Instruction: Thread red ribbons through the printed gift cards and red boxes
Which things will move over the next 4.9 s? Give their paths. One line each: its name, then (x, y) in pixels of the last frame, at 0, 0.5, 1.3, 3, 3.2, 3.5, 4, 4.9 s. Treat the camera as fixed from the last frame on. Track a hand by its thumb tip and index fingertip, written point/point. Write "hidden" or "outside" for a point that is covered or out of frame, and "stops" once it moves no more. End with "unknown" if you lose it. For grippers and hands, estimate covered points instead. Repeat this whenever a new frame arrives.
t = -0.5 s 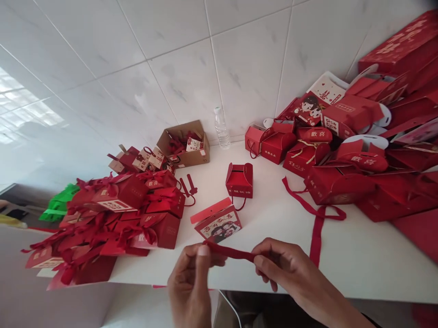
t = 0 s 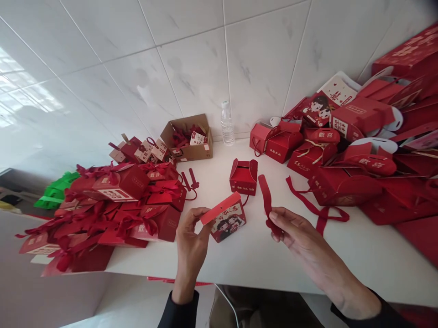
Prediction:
red ribbon strap with flower-shaped end: (268, 204) (263, 199) (263, 257) hidden (264, 278) (262, 250) (264, 248) (272, 247)
flat red gift box with cartoon couple print: (225, 218) (235, 221) (247, 226) hidden (264, 221) (258, 219) (258, 221) (255, 223)
left hand: (213, 216)/(211, 214) (223, 223)/(229, 216) (237, 226)/(243, 223) unknown
right hand: (268, 212)/(267, 220) (254, 210)/(255, 220) (258, 229)/(245, 228) unknown

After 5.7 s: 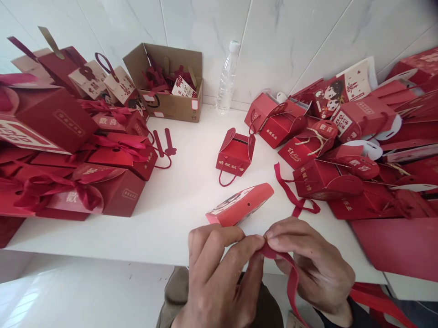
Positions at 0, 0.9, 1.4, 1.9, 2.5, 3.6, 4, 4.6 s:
red ribbon strap with flower-shaped end: (293, 272) (289, 285) (313, 280) (309, 271) (288, 252) (270, 244) stops
flat red gift box with cartoon couple print: (240, 206) (240, 206) (240, 206) (240, 206) (244, 210) (248, 210) stops
left hand: (247, 245)/(261, 240) (262, 261)/(279, 269) (258, 259)/(272, 264) (255, 252)/(271, 250) (227, 221)/(239, 214) (233, 222)/(245, 216) stops
right hand: (272, 247)/(268, 243) (285, 261)/(282, 265) (279, 250)/(277, 247) (272, 251)/(275, 249) (264, 224)/(264, 224) (271, 214)/(255, 219) (270, 214)/(254, 219) (274, 216)/(257, 218)

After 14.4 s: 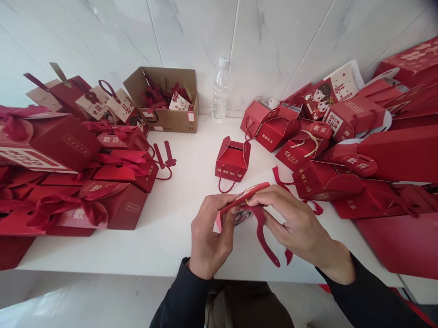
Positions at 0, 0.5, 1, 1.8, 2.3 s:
red ribbon strap with flower-shaped end: (261, 231) (256, 225) (259, 225) (291, 201) (269, 212)
flat red gift box with cartoon couple print: (243, 205) (238, 207) (239, 204) (250, 214) (250, 219)
left hand: (232, 209)/(237, 197) (235, 210)/(243, 203) (241, 206)/(243, 204) (254, 222)/(255, 221) (260, 231)/(261, 230)
right hand: (259, 207)/(250, 209) (262, 199)/(250, 198) (257, 198)/(250, 199) (271, 216)/(265, 209) (266, 200)/(259, 200)

